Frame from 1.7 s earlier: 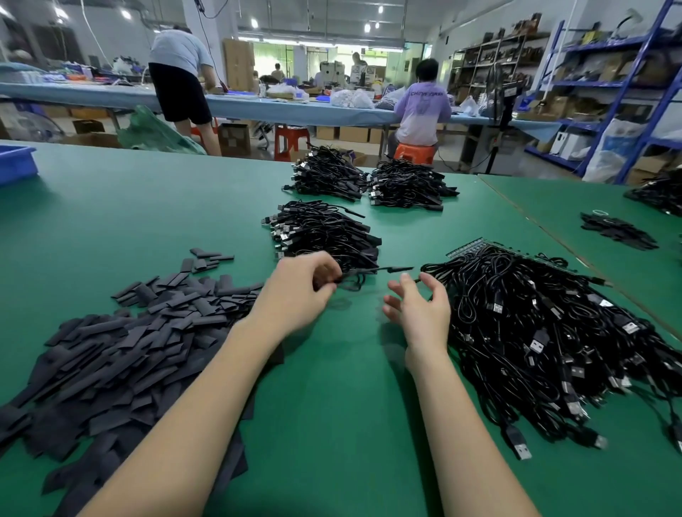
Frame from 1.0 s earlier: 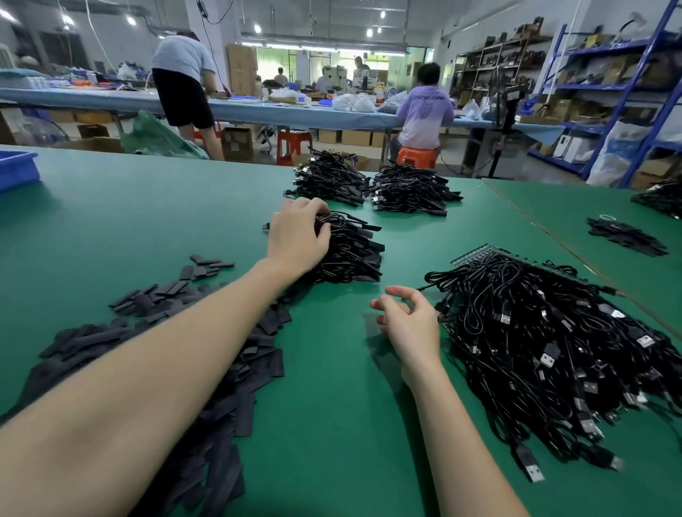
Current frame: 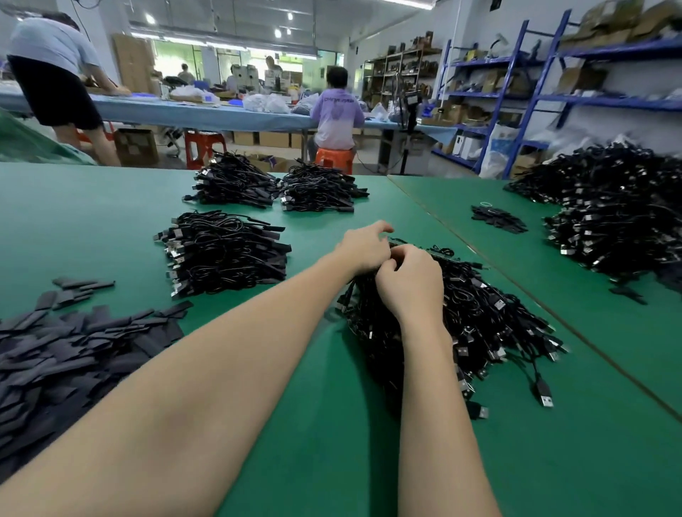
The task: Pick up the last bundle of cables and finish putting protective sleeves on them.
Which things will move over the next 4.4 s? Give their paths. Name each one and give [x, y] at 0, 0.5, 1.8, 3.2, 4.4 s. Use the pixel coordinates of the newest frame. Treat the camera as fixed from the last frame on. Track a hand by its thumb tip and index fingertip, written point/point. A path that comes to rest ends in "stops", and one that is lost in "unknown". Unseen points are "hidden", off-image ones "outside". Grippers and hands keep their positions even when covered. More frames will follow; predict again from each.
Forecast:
bundle of black USB cables on a circuit board strip: [450, 279] [453, 279] [245, 269] [253, 366] [247, 381]
black coiled USB cable: hidden hidden hidden [323, 348] [307, 326]
left hand: [383, 238]/[391, 232] [400, 247]/[395, 237] [252, 186]/[248, 209] [273, 316]/[244, 275] [281, 277]/[292, 275]
right hand: [394, 261]/[388, 253] [402, 263]/[393, 257] [317, 218]/[336, 212] [299, 272]/[298, 276] [298, 216]/[297, 217]

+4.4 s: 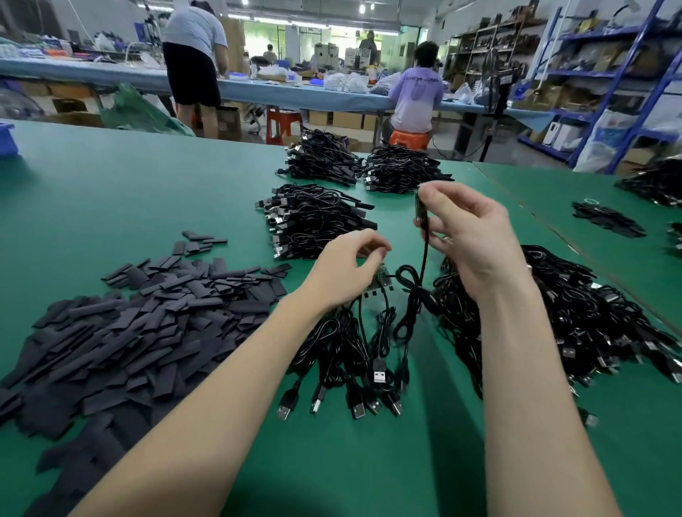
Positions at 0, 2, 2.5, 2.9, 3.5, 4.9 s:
black coiled USB cable: [413, 298] [390, 321] [390, 330] stops
flat black protective sleeve: hidden [346, 203] [389, 229] [384, 234] [385, 237] [376, 237]
left hand: [381, 251]/[390, 251] [337, 251]/[343, 251] [347, 254]/[350, 253] [348, 253]/[352, 251] [362, 261]/[363, 257] [363, 262]/[359, 253]
right hand: [417, 192]/[418, 192] [333, 215]/[338, 208] [373, 232]/[377, 228] [367, 239]/[373, 232] [377, 238]/[376, 234] [370, 235]/[378, 221]

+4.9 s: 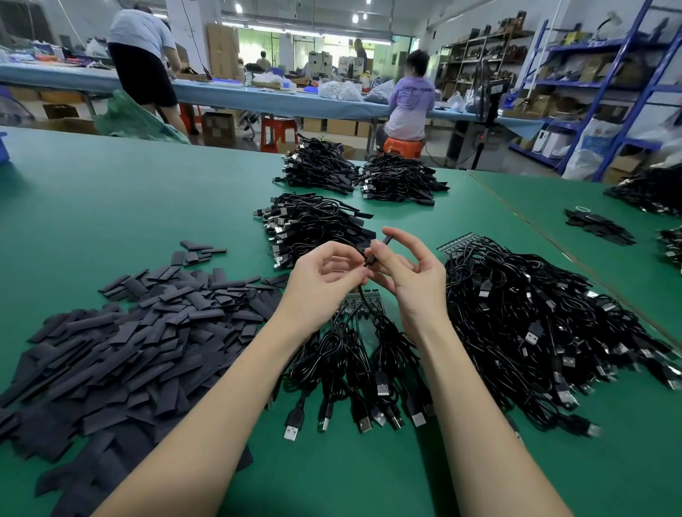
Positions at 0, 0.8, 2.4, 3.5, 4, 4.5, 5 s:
bundle of black USB cables on a circuit board strip: [341, 357] [341, 357] [338, 358] [328, 376] stops
black coiled USB cable: [392, 341] [407, 276] [381, 244] stops
flat black protective sleeve: [378, 248] [395, 185] hidden hidden hidden hidden hidden
flat black protective sleeve: hidden hidden hidden hidden hidden [384, 231] [398, 244]
left hand: [366, 273]/[361, 264] [403, 215]/[404, 222] [365, 276]/[362, 283] [369, 277]/[368, 275] unknown
right hand: [372, 246]/[380, 232] [395, 251]/[380, 269] [364, 277]/[364, 282] [352, 236]/[355, 241] [257, 311]/[270, 280] [371, 234]/[374, 237] [387, 243]/[385, 247]

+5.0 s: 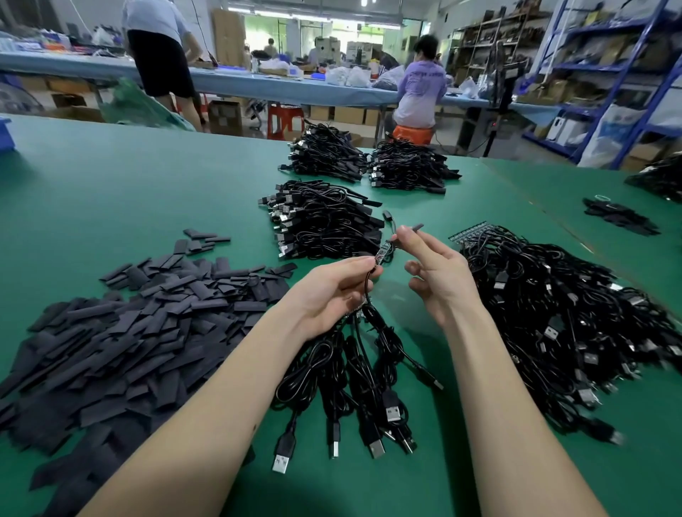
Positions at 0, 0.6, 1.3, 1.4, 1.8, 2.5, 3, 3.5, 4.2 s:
black coiled USB cable: [386, 341] [380, 337] [376, 333] [376, 332] [377, 332] [382, 331] [382, 332] [392, 271] [327, 184]
flat black protective sleeve: [409, 231] [405, 241] [409, 241] [410, 242] [401, 247] [393, 233] [389, 237] [428, 226] hidden
left hand: [373, 264]/[378, 263] [368, 271]/[376, 269] [367, 269]/[376, 268] [367, 269]/[378, 269] [375, 263]/[379, 261] [382, 257]/[370, 255] [383, 255]/[371, 254] [401, 292]/[384, 264] [316, 171]/[332, 170]
right hand: [397, 230]/[395, 235] [395, 245]/[389, 240] [397, 254]/[397, 244] [397, 253]/[395, 244] [389, 253]/[386, 248] [386, 237]/[398, 220] [387, 236]/[394, 219] [426, 225]/[436, 218] [400, 243]/[395, 242]

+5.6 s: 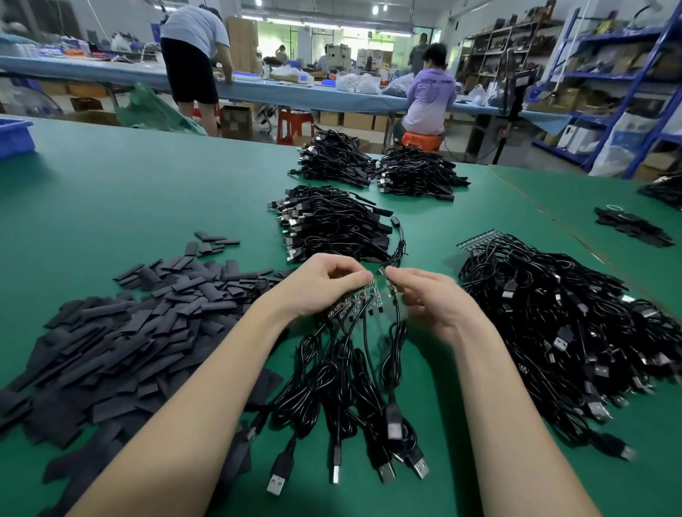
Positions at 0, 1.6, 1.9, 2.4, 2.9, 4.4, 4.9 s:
black coiled USB cable: [393, 352] [380, 335] [381, 332] [379, 332] [378, 331] [374, 327] [375, 317]
flat black protective sleeve: hidden [374, 220] [410, 243] [411, 237] [417, 237] [406, 244] [415, 244]
left hand: [371, 272]/[372, 285] [375, 274]/[374, 270] [384, 273]/[382, 271] [385, 274]/[383, 273] [391, 274]/[383, 271] [387, 274]/[378, 264] [394, 271]/[390, 263]
right hand: [383, 271]/[384, 279] [361, 233]/[370, 226] [405, 245]/[407, 239] [404, 239]/[404, 233] [405, 243]/[411, 242] [397, 249]/[391, 243] [406, 241]/[403, 243]

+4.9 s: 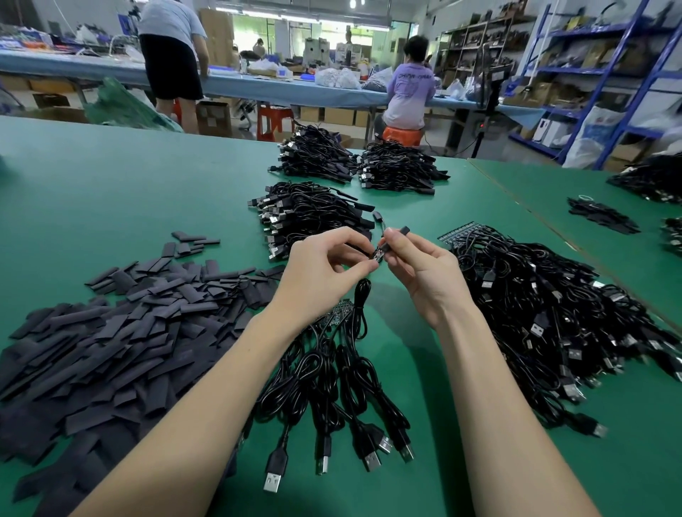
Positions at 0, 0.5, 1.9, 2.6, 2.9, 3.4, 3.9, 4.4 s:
black coiled USB cable: [358, 311] [358, 309] [364, 298] [372, 279] [355, 225] [319, 191] [305, 189] [305, 189]
flat black protective sleeve: [395, 238] [390, 239] [387, 232] [403, 226] [373, 178] hidden hidden hidden
left hand: [376, 265]/[372, 257] [375, 262]/[374, 255] [375, 256]/[369, 250] [383, 270]/[369, 253] [358, 221]/[353, 212] [320, 188]/[321, 181] [337, 256]/[340, 261] [351, 281]/[349, 281]
right hand: [387, 235]/[384, 237] [380, 239]/[377, 239] [383, 227]/[390, 212] [399, 221]/[407, 212] [417, 232]/[414, 233] [361, 265]/[356, 274] [344, 294]/[350, 294] [351, 271]/[352, 276]

